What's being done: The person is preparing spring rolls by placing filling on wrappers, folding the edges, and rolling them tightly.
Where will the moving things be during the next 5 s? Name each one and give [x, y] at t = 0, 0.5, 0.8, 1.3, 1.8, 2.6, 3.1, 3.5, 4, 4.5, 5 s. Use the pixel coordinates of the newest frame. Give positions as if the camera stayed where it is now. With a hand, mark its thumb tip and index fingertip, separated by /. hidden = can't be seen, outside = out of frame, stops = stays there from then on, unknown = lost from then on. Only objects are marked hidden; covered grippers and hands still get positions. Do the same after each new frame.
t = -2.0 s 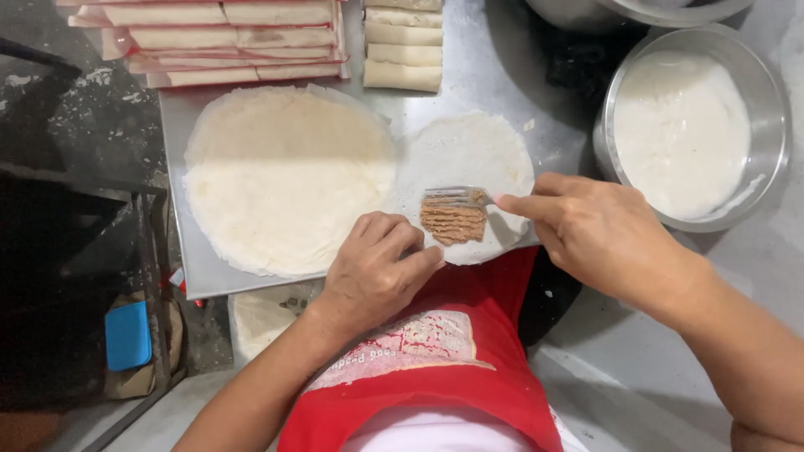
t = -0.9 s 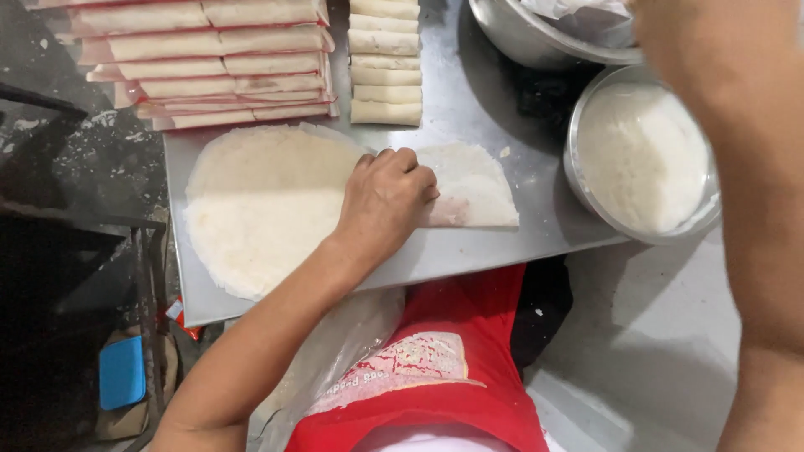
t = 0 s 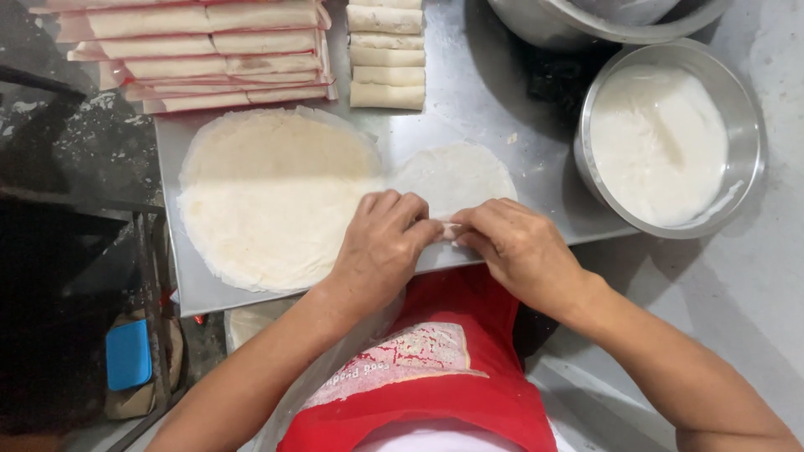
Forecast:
spring roll wrapper with filling: [450, 203] [457, 198] [448, 197] [435, 192] [447, 195] [449, 184] [452, 174] [457, 161] [459, 140] [386, 100] [370, 33]
left hand: [439, 227]/[436, 230] [442, 214]/[455, 207] [437, 221]/[455, 221] [403, 223]/[412, 219] [431, 219]/[438, 217] [421, 183]/[420, 194] [428, 175]/[424, 181] [425, 163]/[432, 151] [443, 131]/[448, 119] [359, 128]/[374, 113] [282, 164]/[293, 143]
right hand: [461, 231]/[450, 229] [500, 216]/[493, 208] [476, 214]/[457, 213] [452, 221]/[424, 220] [448, 230]/[444, 220] [461, 201]/[455, 195] [468, 184]/[465, 184] [473, 172]/[468, 156] [454, 173]/[464, 128] [412, 98]/[416, 93] [407, 27]/[391, 26]

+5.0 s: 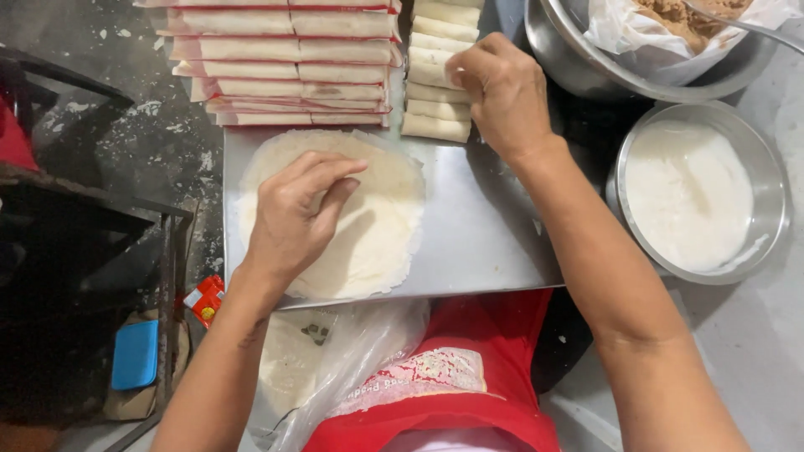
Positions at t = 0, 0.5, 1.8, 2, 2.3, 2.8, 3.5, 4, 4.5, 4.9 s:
stack of round wrappers: [332, 213] [331, 208] [444, 217] [446, 216] [449, 216] [445, 217] [442, 215] [429, 218] [436, 223] [438, 232]
left hand: [351, 179]/[365, 162] [270, 198]/[271, 182] [378, 227]/[373, 202] [395, 247]/[384, 209] [399, 241]/[393, 217] [401, 237]/[392, 220] [402, 254]/[381, 204] [368, 250]/[359, 193] [404, 242]/[383, 178] [395, 236]/[387, 172]
right hand: [467, 70]/[454, 68] [416, 191]/[398, 186] [386, 267]/[407, 244] [400, 246]/[406, 237] [397, 260]/[415, 222] [418, 250]/[421, 219] [411, 259]/[413, 227] [443, 216]/[438, 199] [407, 241]/[417, 194] [418, 240]/[403, 229]

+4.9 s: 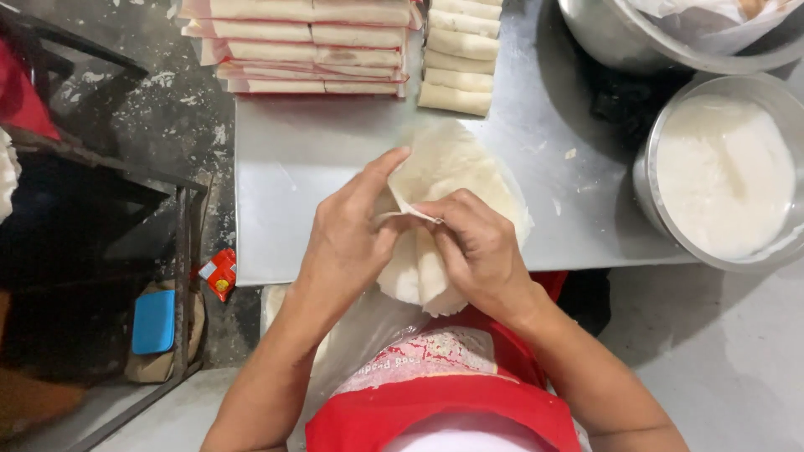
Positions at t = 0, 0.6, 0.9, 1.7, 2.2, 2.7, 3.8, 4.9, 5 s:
stack of round wrappers: [452, 213] [452, 215] [542, 196] [482, 191] [482, 190] [486, 193] [534, 175] [504, 181] [502, 180]
thin round wrapper: hidden [383, 212] [360, 178] [336, 179] [336, 179] [336, 179] [336, 179] hidden hidden
thin round wrapper: hidden hidden hidden hidden hidden [427, 214] [404, 181] [344, 176] [344, 176]
left hand: [408, 216]/[402, 149] [370, 162]/[366, 146] [298, 146]/[295, 130] [418, 211]/[420, 183] [427, 205]/[415, 185] [413, 201]/[413, 166] [351, 156]/[353, 169] [371, 188]/[369, 152] [404, 207]/[394, 160]
right hand: [432, 220]/[416, 209] [471, 169]/[469, 177] [635, 155]/[626, 146] [441, 212]/[444, 184] [433, 224]/[439, 217] [463, 207]/[462, 201] [602, 159]/[588, 137] [458, 240]/[464, 239] [463, 232]/[463, 235]

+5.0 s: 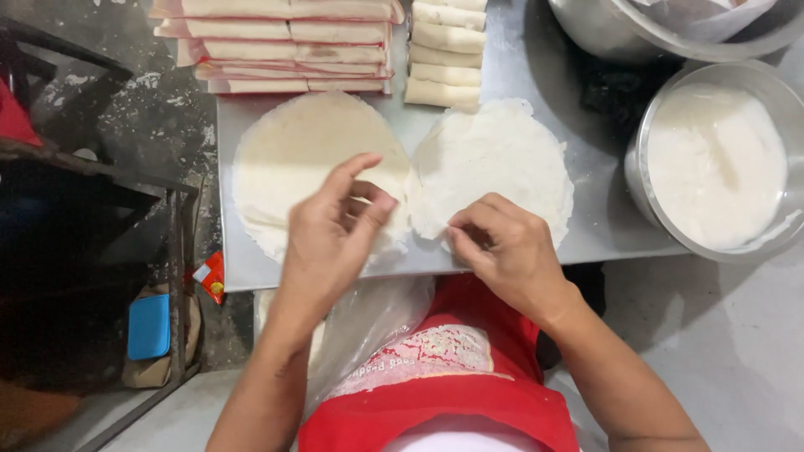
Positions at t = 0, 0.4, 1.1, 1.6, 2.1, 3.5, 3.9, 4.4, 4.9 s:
stack of round wrappers: [492, 176] [491, 189] [483, 192] [463, 199] [464, 231] hidden hidden hidden hidden
thin round wrapper: hidden hidden hidden hidden hidden [391, 203] [356, 170] [333, 168] [324, 171]
thin torn wrapper: hidden hidden hidden hidden hidden [478, 195] [531, 152] [548, 193] [505, 207]
left hand: [392, 206]/[381, 158] [443, 222]/[428, 152] [444, 226]/[421, 147] [423, 215]/[401, 140] [426, 208]/[424, 153] [383, 152]/[385, 145] [283, 125]/[282, 130] [252, 136]/[236, 105] [467, 226]/[466, 213]
right hand: [453, 230]/[454, 233] [444, 240]/[459, 213] [460, 229]/[455, 211] [496, 199]/[477, 190] [498, 188]/[490, 160] [481, 136]/[482, 127] [616, 118]/[611, 127] [571, 139]/[556, 128] [569, 182]/[577, 132]

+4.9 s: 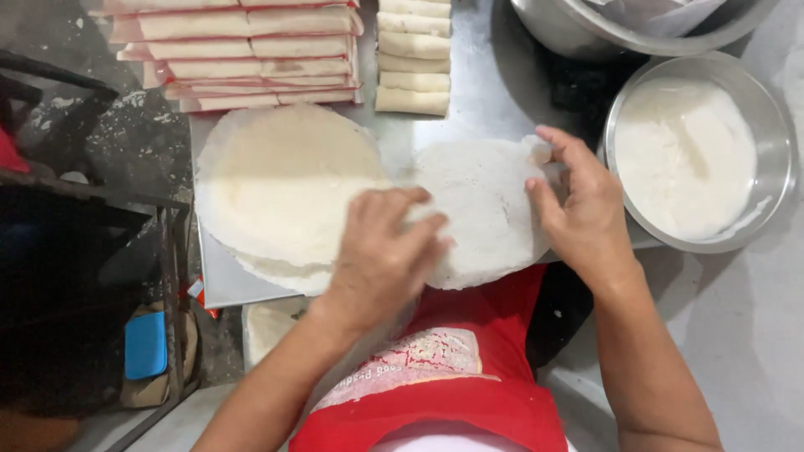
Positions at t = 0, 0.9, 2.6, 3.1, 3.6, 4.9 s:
metal fork: hidden hidden hidden hidden [742, 2] [473, 239]
thin torn wrapper: [477, 211] [456, 212] [473, 216] stops
left hand: [438, 233]/[436, 220] [439, 262]/[443, 275] [450, 277]/[443, 276] [450, 277]/[445, 277] [440, 265]/[439, 276] [436, 262]/[438, 272]
right hand: [537, 183]/[541, 133] [436, 222]/[460, 141] unknown

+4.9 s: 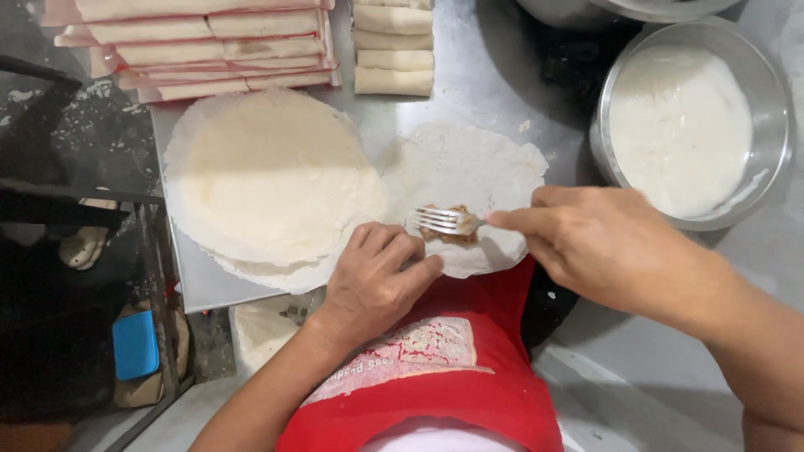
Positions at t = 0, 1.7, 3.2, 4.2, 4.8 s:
thin torn wrapper: [462, 198] [479, 178] [481, 185] [432, 180] [447, 178]
left hand: [429, 248]/[433, 260] [457, 191]/[449, 190] [456, 195]/[490, 189] [367, 217]/[373, 224] [430, 210]/[448, 198]
right hand: [535, 235]/[491, 215] [624, 44]/[597, 54] [524, 224]/[514, 212] [457, 209]/[418, 198] [457, 212]/[446, 203]

